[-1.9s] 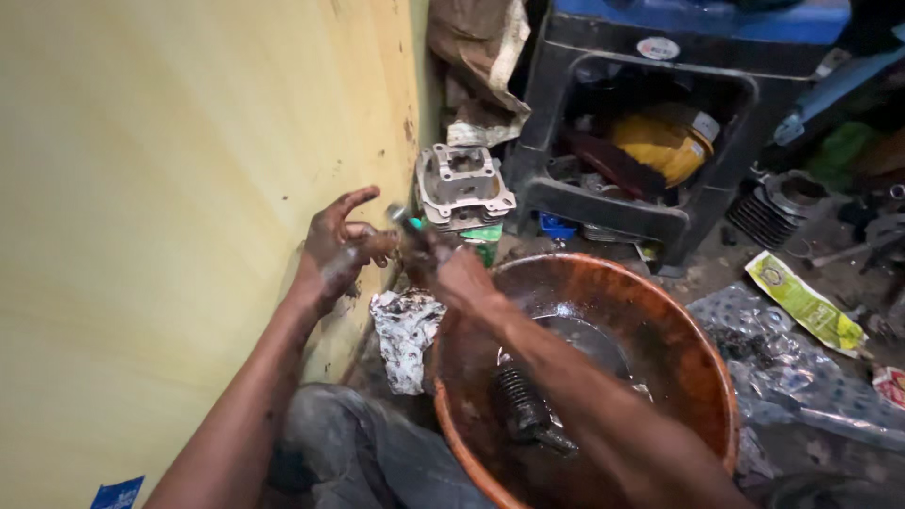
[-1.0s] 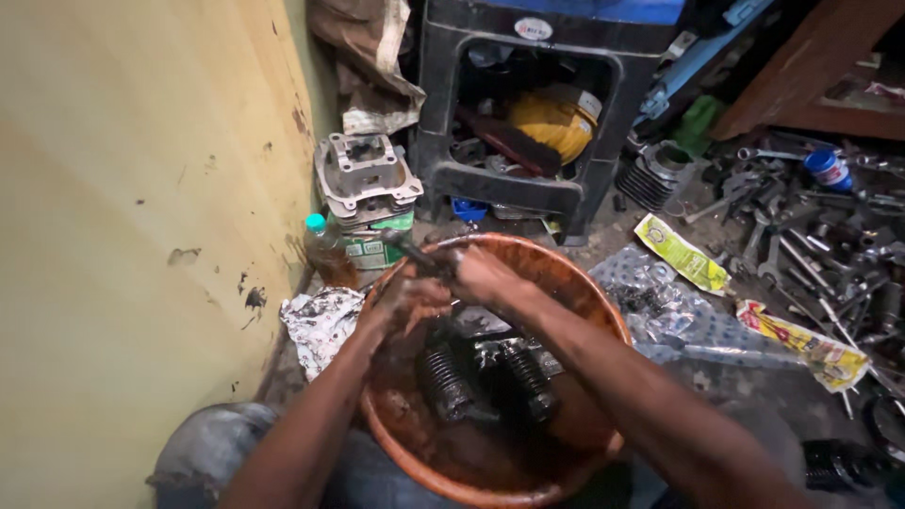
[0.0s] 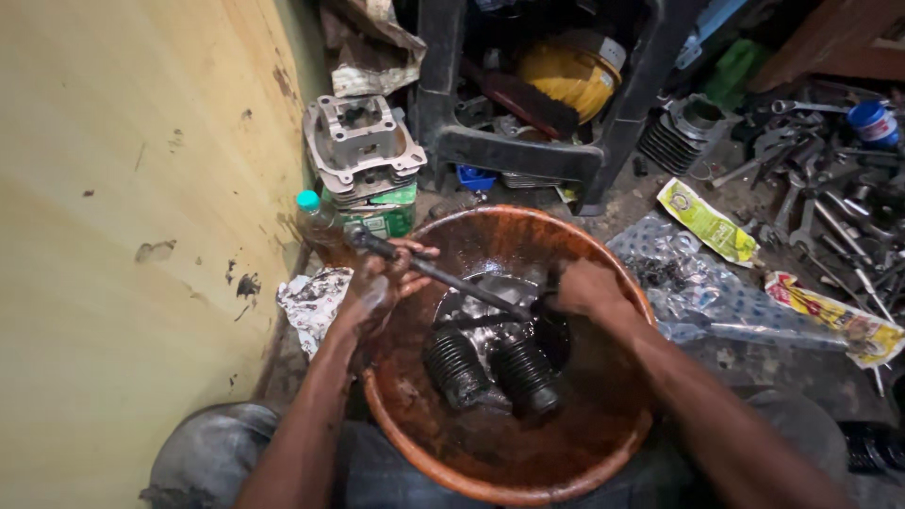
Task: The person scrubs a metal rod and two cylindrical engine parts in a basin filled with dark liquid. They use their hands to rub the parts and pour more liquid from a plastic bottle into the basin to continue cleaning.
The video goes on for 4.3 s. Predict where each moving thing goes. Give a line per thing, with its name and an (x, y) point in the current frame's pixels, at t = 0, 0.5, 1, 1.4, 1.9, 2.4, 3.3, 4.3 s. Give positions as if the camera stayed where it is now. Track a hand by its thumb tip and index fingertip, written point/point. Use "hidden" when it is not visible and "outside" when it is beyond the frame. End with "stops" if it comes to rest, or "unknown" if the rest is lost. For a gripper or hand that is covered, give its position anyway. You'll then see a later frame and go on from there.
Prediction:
long dark metal rod with eye end: (441, 277) (437, 286) (440, 290) (447, 289) (442, 279) (463, 268) (460, 242) (447, 265)
small black oil-soaked rag: (549, 294) (507, 290) (471, 293) (490, 291) (542, 301) (540, 311) (496, 188) (531, 269)
left hand: (407, 248)/(417, 247) (395, 242)/(408, 238) (415, 250)/(417, 231) (383, 238)/(392, 272) (348, 205)/(380, 244) (549, 144)/(556, 170) (456, 137)/(495, 174) (457, 158)/(475, 196)
right hand: (548, 302)/(562, 284) (501, 278)/(504, 272) (485, 289)/(493, 273) (498, 289)/(504, 264) (537, 293)/(546, 287) (534, 322)/(543, 314) (498, 203)/(518, 156) (523, 270)/(537, 254)

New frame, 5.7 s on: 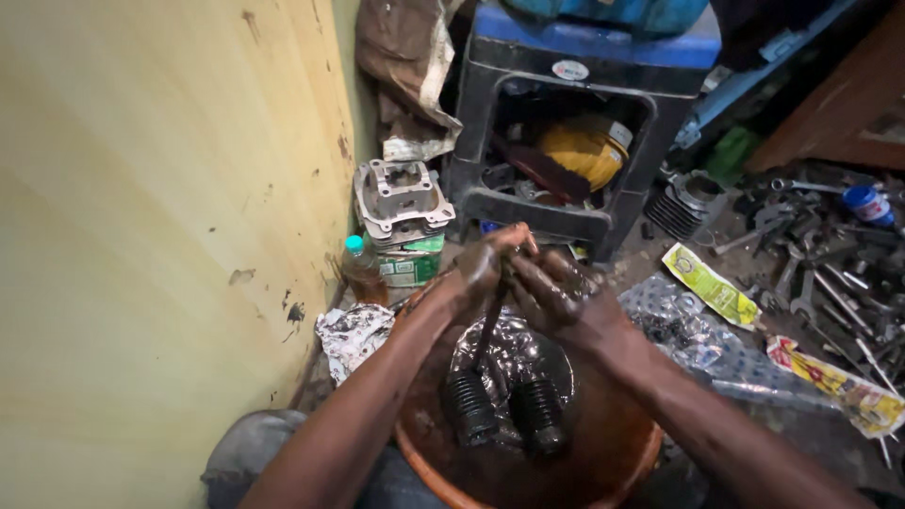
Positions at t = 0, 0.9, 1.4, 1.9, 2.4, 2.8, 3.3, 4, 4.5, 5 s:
long dark metal rod with eye end: (495, 304) (484, 306) (484, 298) (472, 307) (480, 305) (480, 302) (487, 305) (481, 308) (479, 310) (479, 301)
small black oil-soaked rag: (523, 276) (508, 267) (517, 317) (550, 351) (497, 261) (503, 269) (505, 265) (502, 283) (497, 285) (548, 341)
left hand: (518, 231)/(529, 254) (505, 238)/(530, 250) (504, 227)/(522, 226) (493, 250)/(504, 243) (495, 213)/(513, 239) (510, 230)/(524, 245) (479, 214)/(513, 230) (500, 239)/(515, 231) (492, 246)/(519, 236) (475, 210)/(489, 237)
right hand: (521, 294)/(513, 267) (513, 308)/(489, 280) (510, 325)/(492, 302) (557, 355)/(557, 345) (496, 274)/(480, 254) (501, 286)/(499, 263) (505, 279)/(501, 250) (516, 289)/(488, 286) (513, 310)/(491, 291) (547, 347)/(547, 337)

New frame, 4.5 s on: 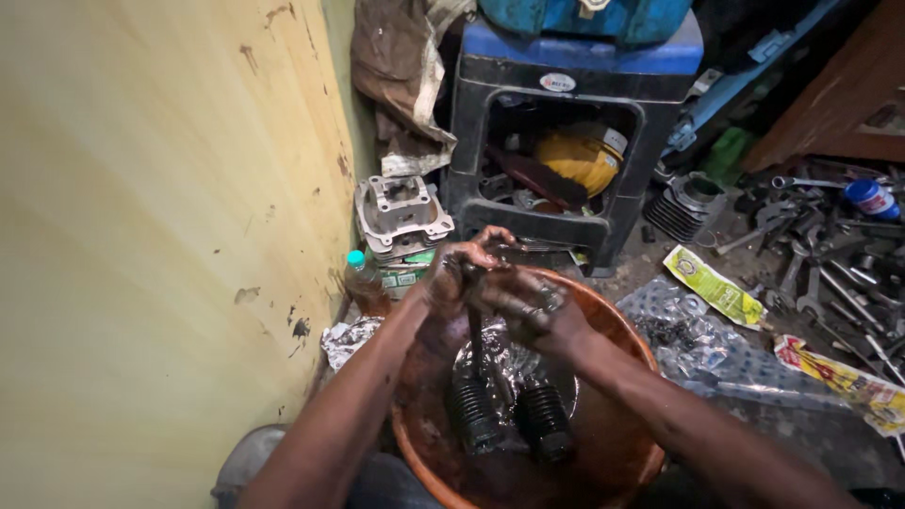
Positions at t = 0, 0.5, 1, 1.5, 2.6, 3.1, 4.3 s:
small black oil-soaked rag: (492, 291) (548, 346) (544, 349) (506, 271) (503, 270) (493, 307) (505, 262)
left hand: (484, 254)/(510, 243) (467, 219)/(482, 245) (471, 230)/(488, 256) (481, 227)/(506, 249) (481, 232)/(493, 242) (468, 228)/(470, 239) (483, 290)/(487, 243)
right hand: (508, 315)/(486, 298) (548, 352)/(547, 342) (546, 353)/(547, 338) (492, 279)/(485, 254) (499, 283)/(491, 268) (498, 322)/(484, 297) (508, 276)/(511, 238)

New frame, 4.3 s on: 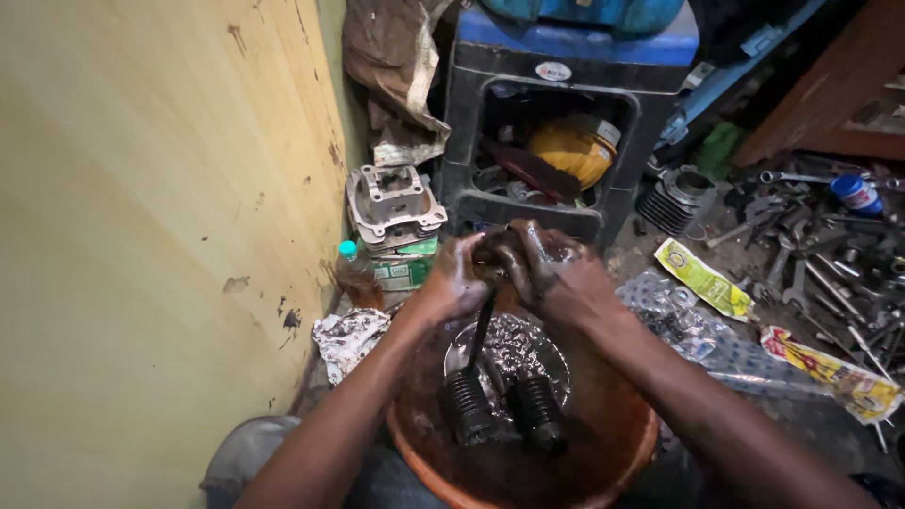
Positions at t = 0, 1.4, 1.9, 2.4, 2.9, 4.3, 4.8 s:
long dark metal rod with eye end: (488, 304) (490, 307) (456, 305) (463, 309) (469, 312) (471, 301) (479, 306)
small black oil-soaked rag: (505, 254) (533, 251) (535, 344) (488, 279) (496, 277) (531, 277) (499, 291)
left hand: (482, 283)/(485, 235) (489, 308)/(484, 268) (470, 294)/(473, 257) (480, 299)/(492, 267) (483, 306)/(497, 258) (503, 261)/(500, 249) (493, 302)/(491, 257)
right hand: (508, 269)/(511, 230) (538, 259)/(523, 252) (540, 352)/(549, 343) (490, 292)/(505, 264) (491, 297)/(513, 247) (529, 289)/(542, 262) (500, 296)/(511, 252)

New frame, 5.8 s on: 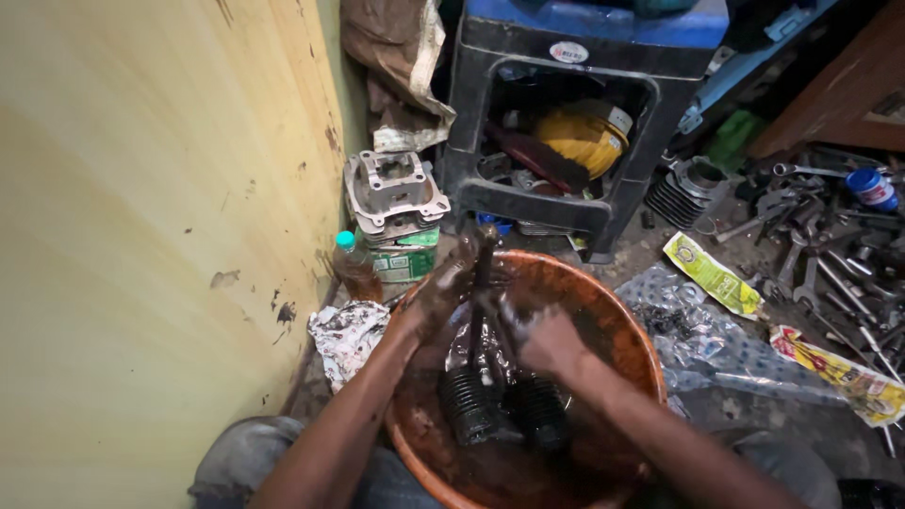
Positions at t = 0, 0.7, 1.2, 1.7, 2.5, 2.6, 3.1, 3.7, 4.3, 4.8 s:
long dark metal rod with eye end: (479, 297) (456, 294) (444, 293) (460, 300) (403, 301) (396, 304) (395, 300) (403, 300) (405, 305) (394, 298)
small black oil-soaked rag: (506, 318) (534, 343) (484, 353) (494, 365) (505, 329) (521, 329) (536, 319) (522, 320) (515, 323) (545, 347)
left hand: (458, 249)/(486, 244) (441, 300)/(436, 263) (439, 291)/(450, 277) (456, 300)/(453, 282) (440, 335)/(427, 295) (436, 333)/(428, 308) (434, 318)/(425, 296) (452, 323)/(433, 302) (456, 312)/(440, 295) (425, 326)/(410, 299)
right hand: (509, 323)/(487, 288) (546, 351)/(547, 341) (494, 351)/(481, 320) (516, 376)/(500, 363) (504, 335)/(522, 319) (516, 331)/(527, 331) (532, 322)/(552, 312) (520, 324)/(543, 305) (510, 330)/(531, 314) (554, 342)/(559, 333)

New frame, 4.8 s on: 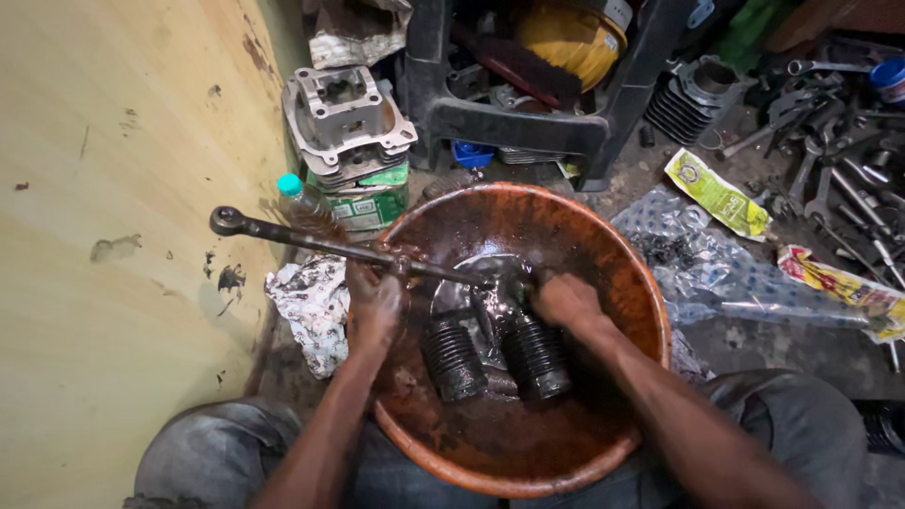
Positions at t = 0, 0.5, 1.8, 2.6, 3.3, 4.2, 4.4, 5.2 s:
long dark metal rod with eye end: (355, 252) (357, 263) (351, 256) (374, 254) (381, 276) (392, 276) stops
small black oil-soaked rag: (526, 293) (485, 279) (504, 270) (533, 285) (478, 280) (489, 277) (486, 277) (501, 274)
left hand: (393, 280)/(373, 252) (401, 285)/(388, 261) (391, 278)/(379, 246) (408, 275)/(403, 252) (408, 277)/(396, 261) (425, 276)/(406, 261) (425, 278)/(409, 257) (422, 275)/(421, 277)
right hand: (536, 286)/(541, 276) (489, 288)/(510, 258) (503, 285)/(530, 247) (529, 281)/(545, 275) (485, 276)/(491, 271) (483, 273)/(491, 267) (485, 274)/(491, 264) (491, 272)/(495, 266)

